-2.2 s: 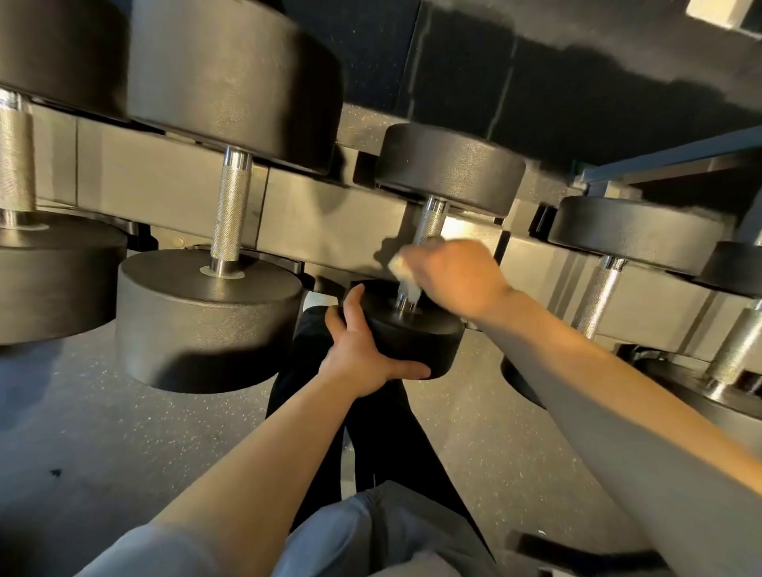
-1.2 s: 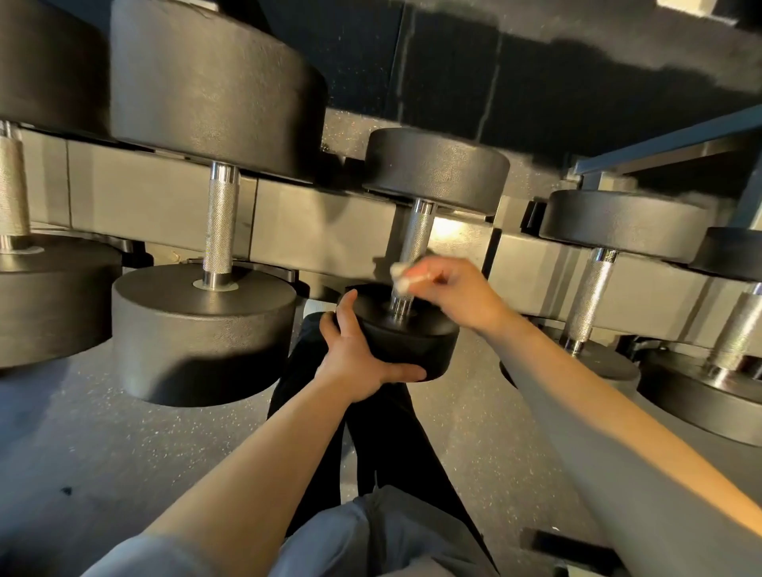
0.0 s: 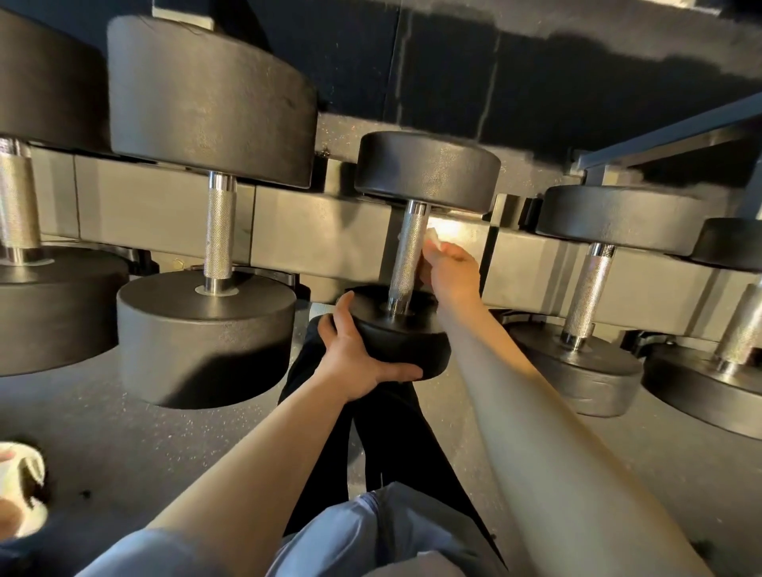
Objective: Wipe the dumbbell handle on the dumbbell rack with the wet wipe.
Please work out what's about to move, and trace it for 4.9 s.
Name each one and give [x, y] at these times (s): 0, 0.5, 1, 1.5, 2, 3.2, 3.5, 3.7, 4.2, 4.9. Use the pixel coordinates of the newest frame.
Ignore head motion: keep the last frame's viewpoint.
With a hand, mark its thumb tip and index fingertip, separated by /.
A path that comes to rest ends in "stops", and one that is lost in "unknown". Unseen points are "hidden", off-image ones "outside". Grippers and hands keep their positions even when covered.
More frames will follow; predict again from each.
crumpled white wet wipe: [431, 238] [427, 268] [418, 286] [383, 311] [362, 300] [200, 286] [199, 281] [217, 282] [224, 289] [178, 285]
left hand: [420, 372]/[351, 289] [419, 373]/[352, 290] [419, 371]/[352, 290] [417, 370]/[351, 290] [388, 355]/[336, 288] [116, 291]/[117, 281] [124, 292]/[114, 284] [123, 293]/[113, 285] [124, 294]/[114, 286] [115, 291]/[115, 285]
right hand: [423, 243]/[416, 250] [424, 268]/[428, 259] [417, 296]/[405, 299] [391, 299]/[379, 303] [374, 293]/[362, 293] [200, 276]/[205, 273] [184, 272]/[215, 265] [221, 288]/[235, 286] [230, 293]/[233, 286] [169, 283]/[175, 280]

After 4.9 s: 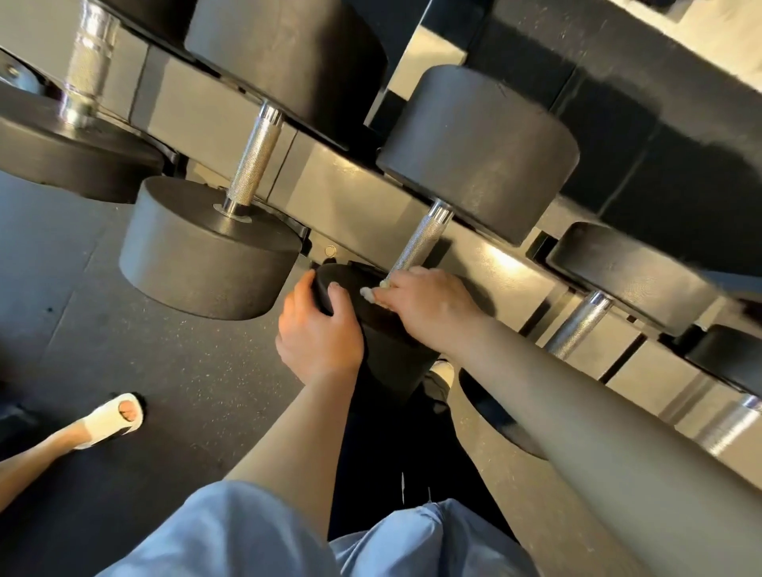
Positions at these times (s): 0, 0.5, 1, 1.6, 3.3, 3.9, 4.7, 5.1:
crumpled white wet wipe: [370, 293] [377, 287] [383, 282] [450, 241] [441, 208] [432, 208] [439, 212] [423, 272]
right hand: [372, 292]/[362, 284] [372, 276]/[372, 267] [397, 291]/[399, 286] [446, 245]/[464, 229] [422, 198]/[424, 210] [440, 215]/[426, 208] [453, 220]/[445, 226] [432, 274]/[427, 248]

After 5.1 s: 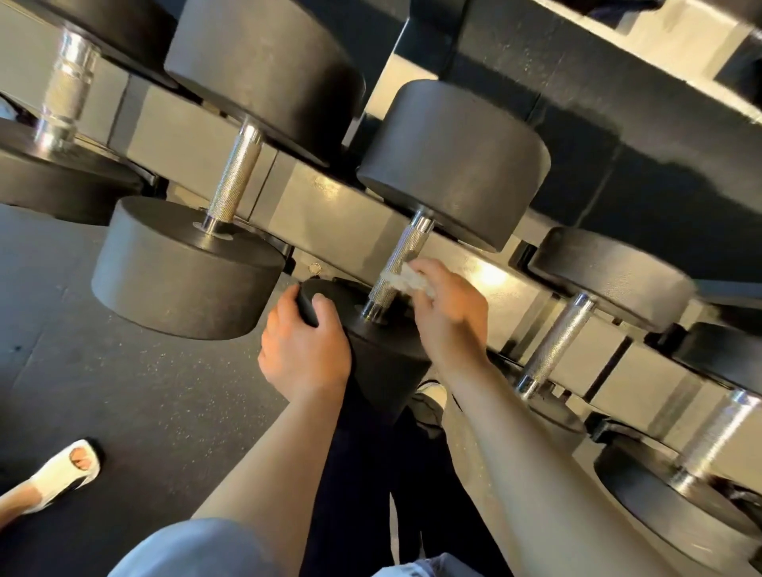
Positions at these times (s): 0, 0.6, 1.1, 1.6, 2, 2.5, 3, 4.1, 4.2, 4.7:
crumpled white wet wipe: [407, 281] [390, 264] [372, 312] [415, 266] [455, 252] [422, 238] [380, 296] [392, 285] [396, 284] [439, 238]
right hand: [417, 282]/[410, 257] [423, 281]/[394, 248] [375, 308]/[344, 289] [404, 263]/[416, 248] [445, 246]/[451, 251] [418, 243]/[419, 250] [378, 284]/[390, 305] [389, 287]/[389, 301] [393, 285]/[393, 293] [431, 247]/[441, 238]

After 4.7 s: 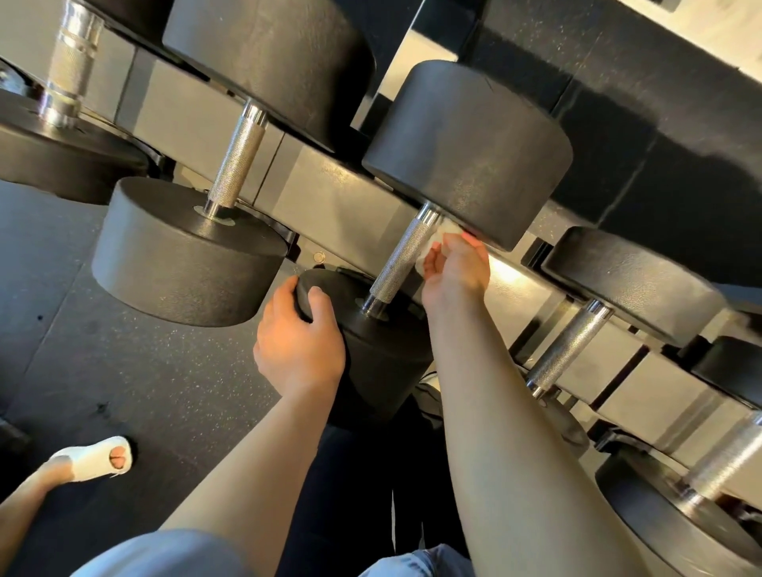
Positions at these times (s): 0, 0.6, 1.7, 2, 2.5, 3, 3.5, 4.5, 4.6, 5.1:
crumpled white wet wipe: [446, 233] [432, 232] [396, 287] [428, 259] [392, 306] [365, 287] [358, 301] [193, 202] [192, 201] [186, 199]
left hand: [309, 285]/[292, 272] [311, 288]/[296, 272] [309, 287]/[294, 272] [308, 289]/[293, 272] [308, 286]/[294, 272] [308, 287]/[293, 274] [312, 289]/[294, 276] [204, 270]/[131, 169] [201, 267]/[131, 168] [202, 265]/[128, 163]
right hand: [438, 242]/[449, 233] [433, 236]/[436, 238] [391, 283]/[403, 278] [419, 264]/[421, 247] [391, 311]/[395, 301] [372, 286]/[373, 288] [361, 289]/[358, 278] [198, 190]/[198, 180] [197, 188]/[196, 178] [187, 183]/[198, 192]

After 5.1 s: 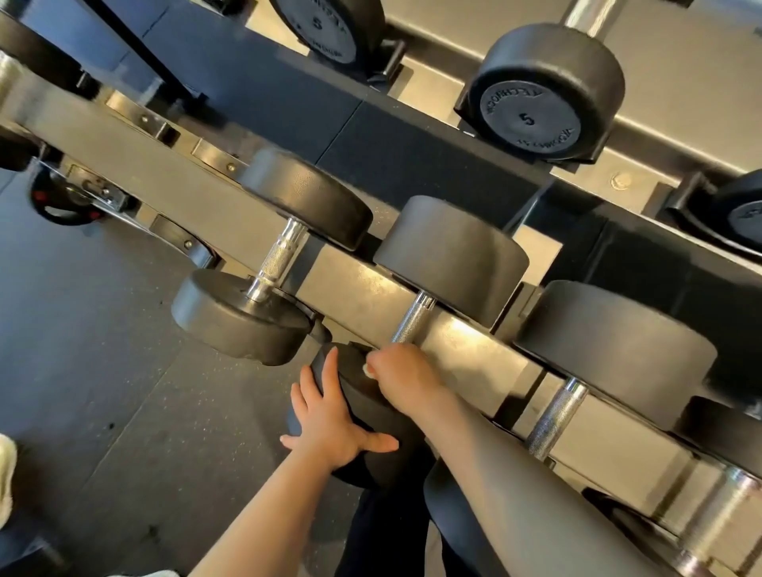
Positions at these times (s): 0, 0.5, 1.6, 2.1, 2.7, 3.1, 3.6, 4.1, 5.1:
crumpled white wet wipe: [369, 369] [386, 375] [376, 367] [361, 361] [356, 361] [358, 364] [392, 375] [424, 299] [403, 311]
left hand: [394, 435]/[329, 341] [343, 363]/[313, 348] [344, 368]/[316, 353] [344, 366]/[326, 348] stops
right hand: [375, 359]/[375, 361] [399, 381]/[388, 379] [375, 371]/[387, 399] [366, 358]/[363, 360] [360, 355]/[359, 354] [372, 365]/[369, 373] [398, 376]/[395, 368] [418, 305]/[432, 304] [419, 309]/[420, 320]

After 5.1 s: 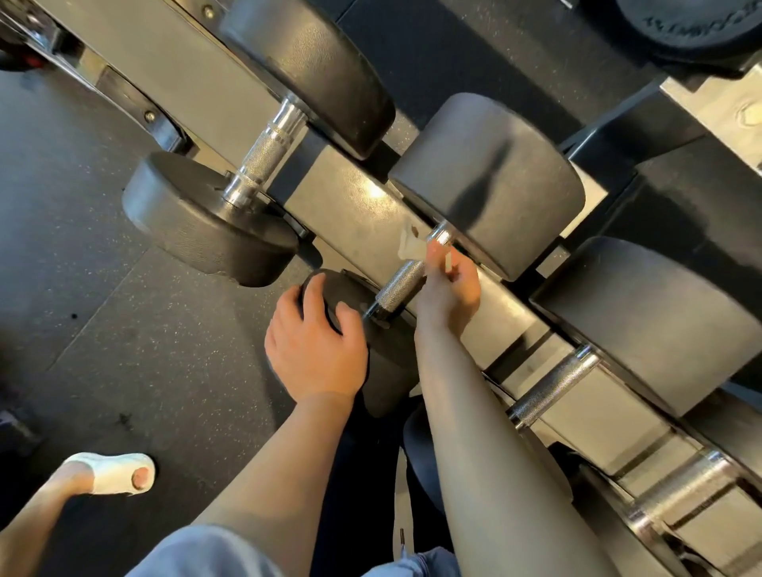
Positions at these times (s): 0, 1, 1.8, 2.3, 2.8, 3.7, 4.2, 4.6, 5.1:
crumpled white wet wipe: [414, 244] [442, 290] [417, 251] [405, 273] [395, 286] [420, 292] [449, 251] [431, 272] [390, 319]
right hand: [434, 245]/[432, 258] [432, 283]/[442, 287] [407, 258]/[409, 260] [405, 276]/[406, 258] [387, 302]/[390, 275] [425, 289]/[419, 278] [445, 256]/[439, 254] [432, 275]/[427, 276] [395, 320]/[387, 310]

